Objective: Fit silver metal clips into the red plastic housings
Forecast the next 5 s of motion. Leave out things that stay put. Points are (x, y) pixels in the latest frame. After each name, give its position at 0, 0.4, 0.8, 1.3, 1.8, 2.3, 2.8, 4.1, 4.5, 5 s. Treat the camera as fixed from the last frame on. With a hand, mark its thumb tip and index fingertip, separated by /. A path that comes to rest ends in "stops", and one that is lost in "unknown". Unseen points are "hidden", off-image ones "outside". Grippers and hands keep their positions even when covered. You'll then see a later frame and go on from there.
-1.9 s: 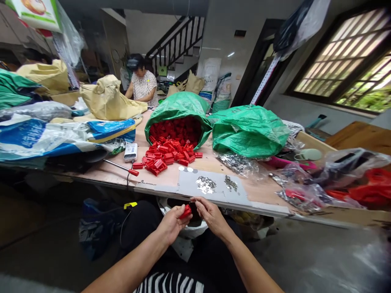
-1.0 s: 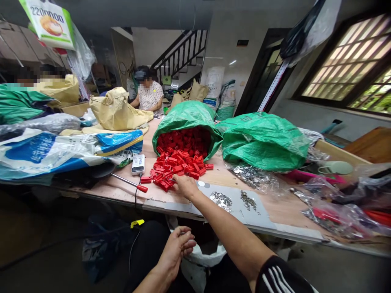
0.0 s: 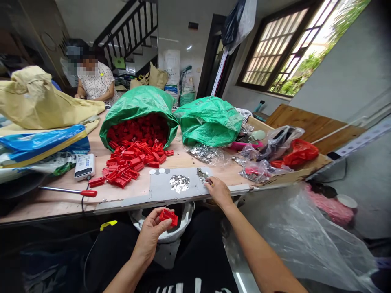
red plastic housing: (169, 217) (163, 210) (164, 209) (161, 212) (160, 211) (158, 210) (158, 212) (166, 222) (163, 215) (159, 210)
small thin metal hand tool: (206, 181) (204, 180) (177, 206) (173, 207) (173, 204) (173, 202) (172, 204) (178, 212) (177, 209) (191, 181)
left hand: (171, 218)/(168, 210) (169, 214)/(162, 204) (168, 214)/(164, 202) (166, 216)/(161, 203) (164, 214)/(160, 202) (161, 214)/(158, 201) (163, 216)/(159, 204) (169, 227)/(167, 214) (166, 221)/(162, 209) (162, 213)/(158, 204)
right hand: (207, 184)/(207, 182) (201, 182)/(201, 182) (175, 209)/(174, 210) (169, 210)/(166, 210) (168, 206)/(169, 208) (167, 204)/(170, 209) (167, 206)/(170, 210) (172, 221)/(175, 215) (174, 212)/(175, 210) (190, 182)/(189, 182)

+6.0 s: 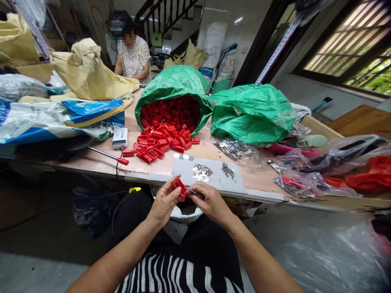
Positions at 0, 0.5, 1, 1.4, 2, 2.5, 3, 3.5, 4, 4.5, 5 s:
red plastic housing: (180, 188) (182, 191) (182, 190) (185, 192) (176, 177) (178, 177) (178, 179) (178, 178) (178, 176) (179, 181) (181, 183)
small thin metal hand tool: (193, 192) (199, 194) (196, 194) (199, 188) (189, 182) (185, 183) (185, 183) (186, 184) (187, 181) (188, 187) (188, 190)
left hand: (181, 188)/(180, 174) (182, 189)/(182, 177) (184, 192)/(183, 179) (191, 199)/(189, 186) (182, 182)/(182, 173) (182, 183)/(183, 173) (182, 184)/(182, 176) (181, 184)/(182, 177) (182, 183)/(181, 172) (183, 184)/(181, 167) (184, 188)/(183, 170)
right hand: (190, 194)/(186, 195) (191, 199)/(189, 193) (190, 199)/(189, 198) (190, 193)/(195, 193) (190, 183)/(187, 181) (188, 185)/(185, 184) (188, 185)/(185, 185) (188, 186)/(185, 184) (187, 185)/(184, 179) (187, 189)/(183, 188) (190, 192)/(186, 191)

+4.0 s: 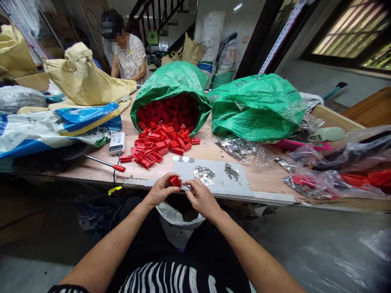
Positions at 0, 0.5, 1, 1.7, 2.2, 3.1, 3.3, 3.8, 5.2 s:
red plastic housing: (175, 181) (176, 188) (177, 191) (179, 194) (177, 190) (178, 184) (179, 183) (179, 184) (180, 200)
small thin metal hand tool: (186, 186) (186, 195) (185, 199) (189, 193) (192, 189) (188, 190) (188, 190) (188, 190) hidden
left hand: (180, 189)/(179, 177) (180, 193)/(178, 172) (180, 197)/(180, 177) (181, 204)/(184, 182) (182, 199)/(180, 183) (181, 191)/(184, 181) (182, 191)/(184, 181) (183, 190)/(184, 181) (177, 191)/(178, 195)
right hand: (187, 191)/(183, 185) (184, 197)/(181, 196) (187, 201)/(183, 200) (190, 203)/(186, 201) (194, 194)/(189, 190) (190, 191)/(187, 190) (190, 191)/(187, 190) (190, 190)/(187, 190) (188, 206)/(182, 194)

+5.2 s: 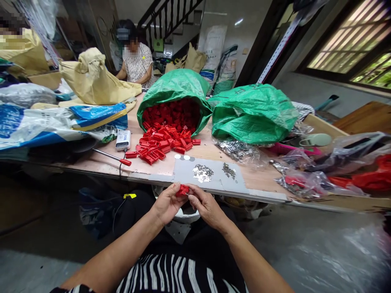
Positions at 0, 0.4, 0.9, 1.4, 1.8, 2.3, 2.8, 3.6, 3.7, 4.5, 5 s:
red plastic housing: (183, 190) (185, 192) (181, 199) hidden hidden hidden hidden hidden hidden hidden hidden
red plastic housing: hidden hidden hidden hidden hidden (163, 166) (171, 160) (170, 172) (171, 175) (172, 165) (174, 171)
small thin metal hand tool: hidden hidden hidden hidden hidden hidden hidden (178, 180) (180, 185) (230, 171) (210, 170)
red plastic housing: hidden hidden hidden hidden hidden (164, 160) (168, 161) (174, 163) stops
left hand: (180, 183)/(181, 186) (180, 185)/(184, 187) (182, 191)/(180, 195) (177, 198)/(181, 196) (168, 202)/(174, 199) (170, 202)/(175, 200) (170, 201)/(175, 197) (171, 177)/(168, 168) (173, 179)/(171, 169) (173, 167)/(170, 161) (177, 175)/(175, 167)
right hand: (190, 196)/(184, 185) (191, 195)/(184, 190) (189, 195)/(184, 189) (162, 176)/(158, 171) (151, 167)/(149, 162) (168, 168)/(163, 164) (172, 167)/(171, 163) (176, 184)/(171, 178) (178, 188)/(173, 180) (229, 173)/(229, 174) (205, 170)/(206, 170)

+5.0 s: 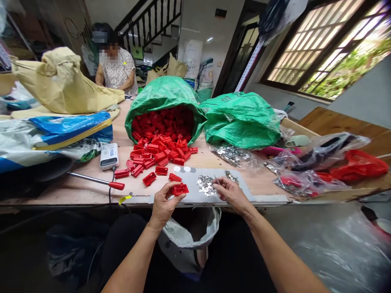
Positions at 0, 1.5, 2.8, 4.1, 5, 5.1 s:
red plastic housing: (180, 190) (184, 196) (193, 211) (182, 193) stops
small thin metal hand tool: (218, 182) (196, 193) (206, 203) (211, 188) (209, 185) (208, 184)
left hand: (184, 195)/(180, 185) (188, 201)/(185, 189) (197, 218)/(197, 205) (183, 196)/(180, 181) stops
right hand: (213, 184)/(213, 183) (194, 193)/(189, 194) (200, 213)/(201, 206) (211, 193)/(209, 193) (209, 188)/(207, 188) (206, 188)/(205, 188)

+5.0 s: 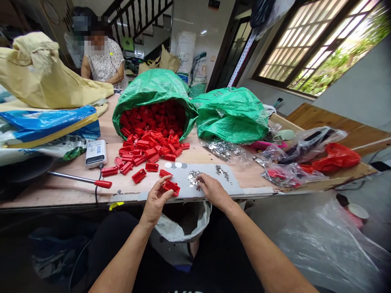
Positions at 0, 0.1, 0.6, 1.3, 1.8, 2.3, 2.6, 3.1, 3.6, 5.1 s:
small thin metal hand tool: (200, 179) (199, 179) (184, 189) (186, 193) (183, 190) (181, 193) (179, 193) (178, 192) (183, 194) (182, 195)
left hand: (173, 190)/(170, 176) (173, 189)/(170, 176) (170, 188)/(170, 175) (172, 190)/(174, 178) (174, 193)/(172, 178) (174, 193)/(176, 180) (174, 193)/(176, 180) (173, 192)/(175, 182) (174, 195)/(173, 184) (169, 188)/(170, 189)
right hand: (200, 182)/(198, 182) (197, 182)/(195, 183) (180, 190)/(179, 192) (181, 198)/(179, 195) (185, 193)/(178, 188) (182, 194)/(179, 193) (182, 193)/(177, 193) (180, 192)/(179, 194) (185, 197)/(179, 195) (181, 199)/(176, 189)

